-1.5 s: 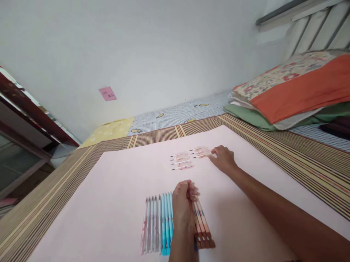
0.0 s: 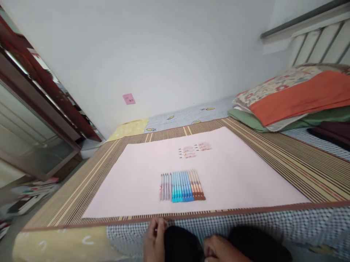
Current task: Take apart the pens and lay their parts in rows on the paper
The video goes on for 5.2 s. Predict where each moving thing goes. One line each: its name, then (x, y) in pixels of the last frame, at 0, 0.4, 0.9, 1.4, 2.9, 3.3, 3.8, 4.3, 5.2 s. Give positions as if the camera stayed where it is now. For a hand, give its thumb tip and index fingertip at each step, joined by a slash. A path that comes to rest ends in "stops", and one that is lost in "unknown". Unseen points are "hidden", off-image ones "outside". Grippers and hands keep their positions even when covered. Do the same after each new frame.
pink patterned pen (barrel): (161, 187) (161, 187) (161, 187) (155, 192) (200, 156) (200, 156) (201, 156) (200, 157) (209, 156)
left hand: (165, 218)/(167, 228) (160, 214)/(159, 217) (159, 191)/(159, 190) (159, 188)/(156, 196) (187, 154)/(192, 159) (187, 155)/(191, 160) (192, 157)/(191, 160) (190, 156)/(189, 162) (184, 155)/(186, 164)
right hand: (209, 261)/(206, 256) (207, 253)/(206, 253) (208, 254)/(206, 253) (202, 257)/(203, 254) (194, 155)/(197, 164) (194, 156)/(197, 163) (194, 156)/(197, 162) (194, 156)/(195, 160) (200, 154)/(201, 156)

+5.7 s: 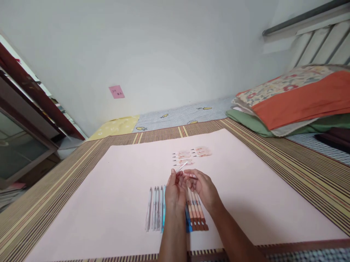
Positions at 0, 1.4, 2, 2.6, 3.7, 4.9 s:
pink patterned pen (barrel): (190, 175) (186, 197) stops
white pen refill: (182, 167) (205, 165) (214, 165) (209, 158) stops
left hand: (174, 167)/(178, 172) (188, 171)/(186, 170) (192, 173)/(188, 170) (189, 170)/(187, 174) (188, 170)/(188, 172) (186, 170)/(186, 172)
right hand: (191, 169)/(184, 174) (211, 161)/(210, 163) (205, 164)/(203, 163) (211, 160)/(208, 162) (209, 154)/(208, 157) (211, 149)/(211, 153)

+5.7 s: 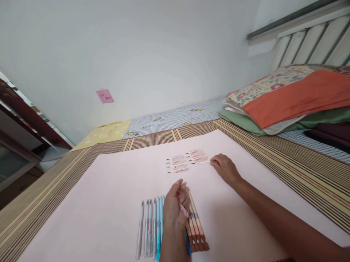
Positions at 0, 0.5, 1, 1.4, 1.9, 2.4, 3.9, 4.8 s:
pink patterned pen (barrel): (184, 210) (185, 210) (184, 210) (185, 210) (184, 211) (184, 210) (196, 188) (204, 166)
right hand: (212, 162)/(211, 163) (208, 160)/(209, 162) (208, 162)/(210, 162) (205, 160)/(211, 161) (205, 160)/(210, 161) (209, 160)/(211, 162) (198, 191)/(197, 190) (208, 163)/(209, 168)

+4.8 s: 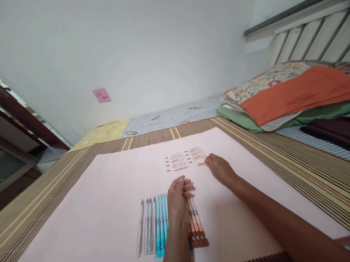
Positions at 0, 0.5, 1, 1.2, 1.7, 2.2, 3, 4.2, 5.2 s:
right hand: (207, 161)/(208, 166) (207, 160)/(207, 163) (205, 159)/(205, 163) (205, 159)/(205, 163) (205, 159)/(205, 163) (204, 159)/(203, 162) (205, 160)/(204, 162) (203, 158)/(203, 161) (230, 200)/(231, 207)

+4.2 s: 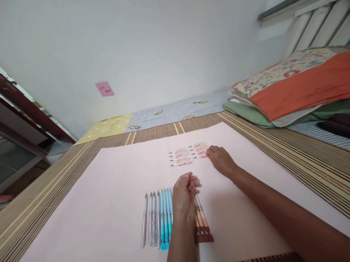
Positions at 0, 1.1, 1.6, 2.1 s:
left hand: (190, 172)/(191, 173) (185, 173)/(184, 177) (193, 248)/(194, 259) outside
right hand: (208, 154)/(208, 157) (237, 197)/(238, 204) outside outside

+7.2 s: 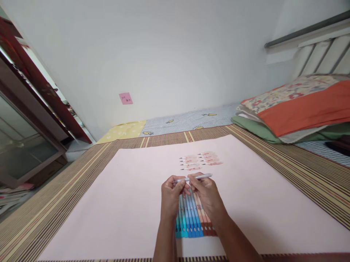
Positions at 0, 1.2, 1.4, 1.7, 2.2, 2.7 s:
left hand: (186, 178)/(185, 180) (188, 178)/(185, 173) (177, 172)/(185, 184) (185, 176)/(184, 178) (180, 173)/(183, 182) (182, 174)/(183, 177)

